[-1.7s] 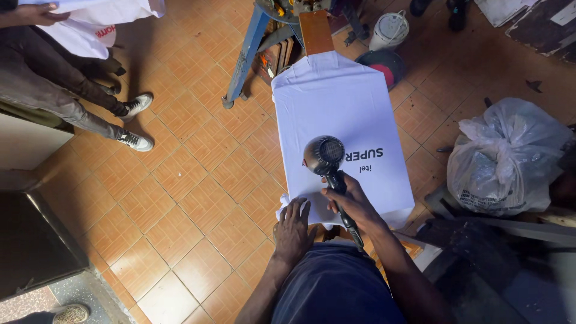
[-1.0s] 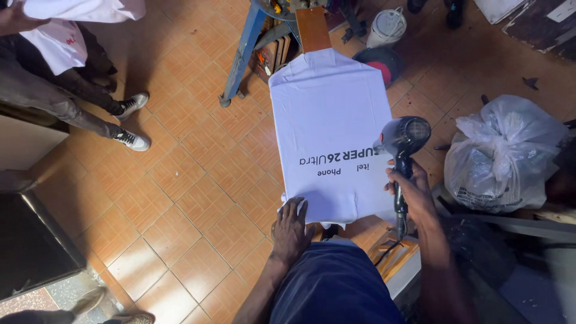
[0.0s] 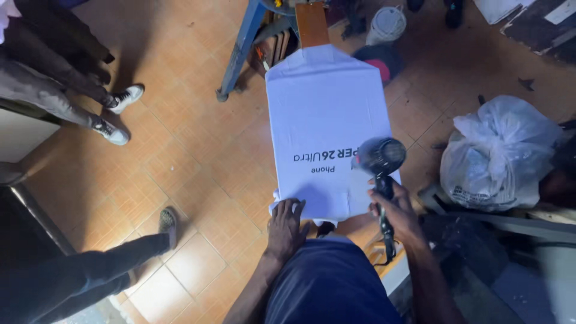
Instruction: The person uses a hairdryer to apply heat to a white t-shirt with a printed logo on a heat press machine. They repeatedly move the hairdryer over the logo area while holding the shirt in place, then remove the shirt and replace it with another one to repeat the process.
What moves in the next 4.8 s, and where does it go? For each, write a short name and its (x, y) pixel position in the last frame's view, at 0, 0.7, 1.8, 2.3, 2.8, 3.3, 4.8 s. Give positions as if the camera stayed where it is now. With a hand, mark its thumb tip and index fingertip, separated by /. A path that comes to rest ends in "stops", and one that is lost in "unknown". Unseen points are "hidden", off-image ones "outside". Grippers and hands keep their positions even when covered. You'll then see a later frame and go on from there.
black hairdryer: (383, 172) (336, 175) (343, 155) (341, 162) (393, 153) (315, 165) (355, 172)
left hand: (308, 225)/(303, 203) (308, 222)/(303, 203) (314, 230)/(309, 203) (310, 225)/(307, 202) (312, 224)/(308, 202) (313, 225)/(303, 194) (308, 226)/(296, 192)
right hand: (368, 191)/(369, 184) (324, 196)/(326, 186) (330, 173)/(334, 165) (333, 184)/(332, 173) (376, 170)/(381, 164) (307, 187)/(309, 178) (347, 193)/(347, 184)

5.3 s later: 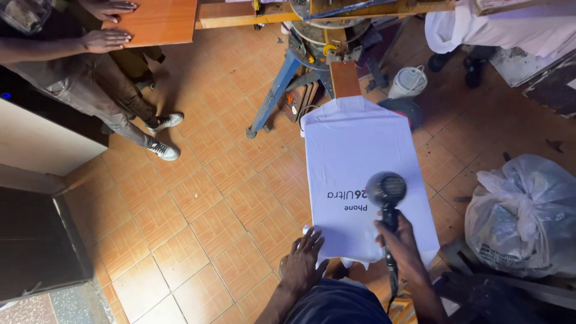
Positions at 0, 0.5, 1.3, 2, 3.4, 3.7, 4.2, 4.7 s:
black hairdryer: (388, 204) (378, 206) (371, 210) (407, 212) (399, 230) (433, 217) (372, 212) (390, 211)
white printed t-shirt: (364, 176) (364, 176) (373, 177) (329, 176) (176, 64) stops
white printed t-shirt: (500, 27) (500, 27) (500, 27) (500, 27) (500, 27) (405, 172) (346, 181) (346, 181)
rotating printing press carousel: (330, 27) (330, 27) (326, 24) (344, 34) (333, 64) (344, 63) (330, 43) (330, 43)
left hand: (328, 260)/(323, 238) (328, 254)/(327, 239) (333, 257)/(334, 245) (357, 271)/(353, 243) (354, 278)/(350, 250) (366, 272)/(358, 238) (341, 274)/(338, 242) (327, 270)/(325, 242)
right hand: (374, 223)/(378, 215) (367, 226)/(367, 215) (360, 230)/(359, 220) (394, 232)/(398, 221) (387, 250)/(388, 238) (418, 237)/(421, 228) (361, 232)/(362, 223) (376, 231)/(380, 220)

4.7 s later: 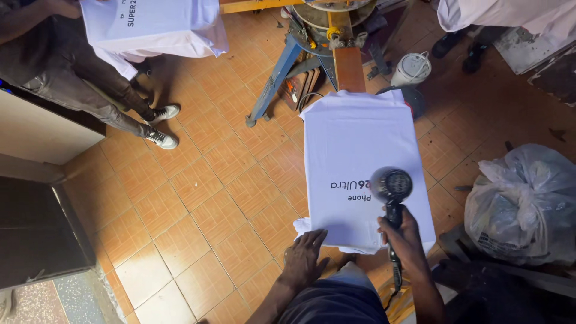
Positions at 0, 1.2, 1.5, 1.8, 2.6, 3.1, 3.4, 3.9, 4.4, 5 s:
black hairdryer: (392, 201) (424, 185) (402, 189) (357, 191) (398, 192) (336, 188) (369, 193) (397, 194) (343, 196) (400, 208)
left hand: (329, 258)/(326, 231) (332, 253)/(325, 220) (329, 250)/(320, 221) (327, 255)/(318, 225) (327, 255)/(319, 226) (322, 260)/(314, 232) (325, 255)/(317, 229) (330, 255)/(322, 229) (325, 261)/(321, 238) (331, 257)/(325, 233)
right hand: (378, 220)/(382, 210) (409, 202)/(412, 196) (386, 207)/(390, 200) (347, 210)/(348, 202) (383, 210)/(386, 202) (327, 208)/(328, 200) (359, 214)/(360, 204) (382, 214)/(385, 204) (335, 217)/(335, 207) (388, 228)/(390, 219)

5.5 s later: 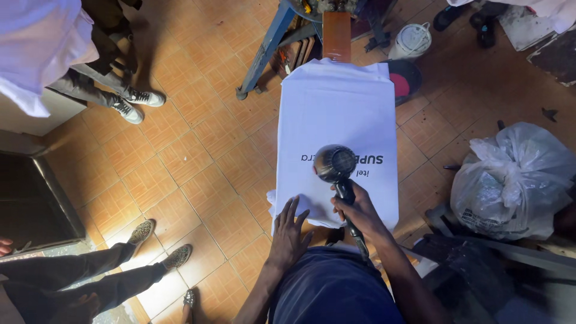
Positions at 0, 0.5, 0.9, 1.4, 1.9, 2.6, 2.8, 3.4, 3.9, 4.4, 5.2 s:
black hairdryer: (340, 179) (398, 167) (334, 161) (360, 168) (383, 185) (378, 173) (394, 169) (330, 186) (379, 176) (367, 182) (374, 193)
white printed t-shirt: (337, 141) (337, 141) (337, 141) (337, 141) (337, 141) (337, 141) (337, 141) (337, 141) (313, 145) (259, 135) outside
rotating printing press carousel: (328, 3) (328, 3) (328, 3) (328, 3) (328, 3) (328, 3) (328, 3) (328, 3) outside outside outside
left hand: (313, 234)/(308, 212) (313, 230)/(310, 212) (309, 232)/(306, 213) (310, 229)/(306, 212) (315, 227)/(312, 209) (310, 225)/(307, 206) (312, 223)/(310, 204) (313, 227)/(314, 213) (315, 228)/(315, 214) (322, 223)/(321, 205) (326, 226)/(328, 213)
right hand: (330, 200)/(332, 188) (384, 185)/(389, 177) (323, 180)/(326, 172) (348, 187)/(350, 179) (371, 207)/(372, 196) (365, 192)/(368, 182) (378, 185)/(383, 179) (323, 207)/(325, 197) (366, 194)/(370, 188) (355, 200)/(359, 195) (361, 211)/(362, 201)

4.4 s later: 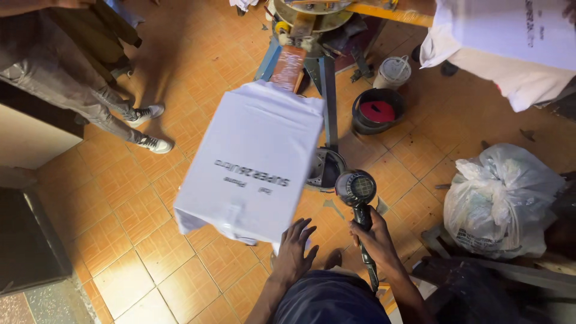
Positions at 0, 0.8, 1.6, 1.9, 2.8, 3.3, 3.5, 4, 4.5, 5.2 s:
black hairdryer: (359, 203) (366, 214) (409, 204) (426, 195) (395, 186) (363, 191) (359, 190) (403, 182) (339, 188) (406, 184)
white printed t-shirt: (254, 162) (157, 27) stops
white printed t-shirt: (508, 40) (508, 40) (508, 40) (385, 163) (347, 163) stops
rotating printing press carousel: (315, 11) (324, 20) (324, 20) (325, 23) (337, 32) stops
left hand: (317, 246)/(315, 228) (321, 249)/(323, 236) (331, 253)/(334, 236) (333, 254)/(334, 233) (318, 245)/(317, 230) (325, 248)/(323, 230) (323, 247)/(322, 228) (320, 248)/(320, 230) (322, 252)/(323, 236) (320, 252)/(318, 236)
right hand: (349, 222)/(352, 217) (355, 232)/(355, 223) (393, 222)/(395, 212) (405, 209)/(413, 204) (381, 204)/(385, 195) (351, 210)/(353, 202) (348, 209)/(348, 201) (387, 199)/(393, 194) (330, 209)/(330, 200) (390, 201)/(394, 195)

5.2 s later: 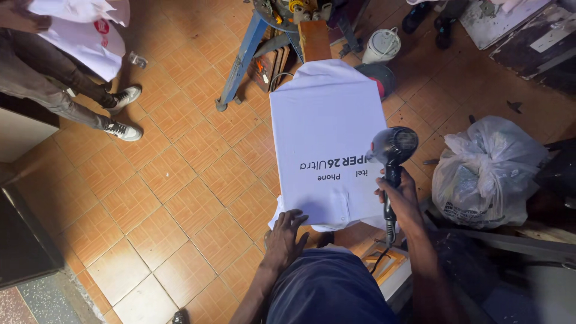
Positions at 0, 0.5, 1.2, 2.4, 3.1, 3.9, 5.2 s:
black hairdryer: (393, 162) (328, 167) (386, 164) (334, 187) (341, 187) (349, 169) (338, 170)
left hand: (309, 234)/(306, 218) (306, 237)/(305, 220) (300, 230)/(299, 216) (291, 230)/(289, 219) (298, 230)/(298, 219) (297, 232)/(297, 221) (297, 233)/(294, 232)
right hand: (377, 180)/(382, 174) (318, 189)/(321, 180) (372, 182)/(376, 174) (325, 208)/(325, 198) (330, 206)/(332, 197) (336, 188)/(339, 179) (328, 190)/(330, 182)

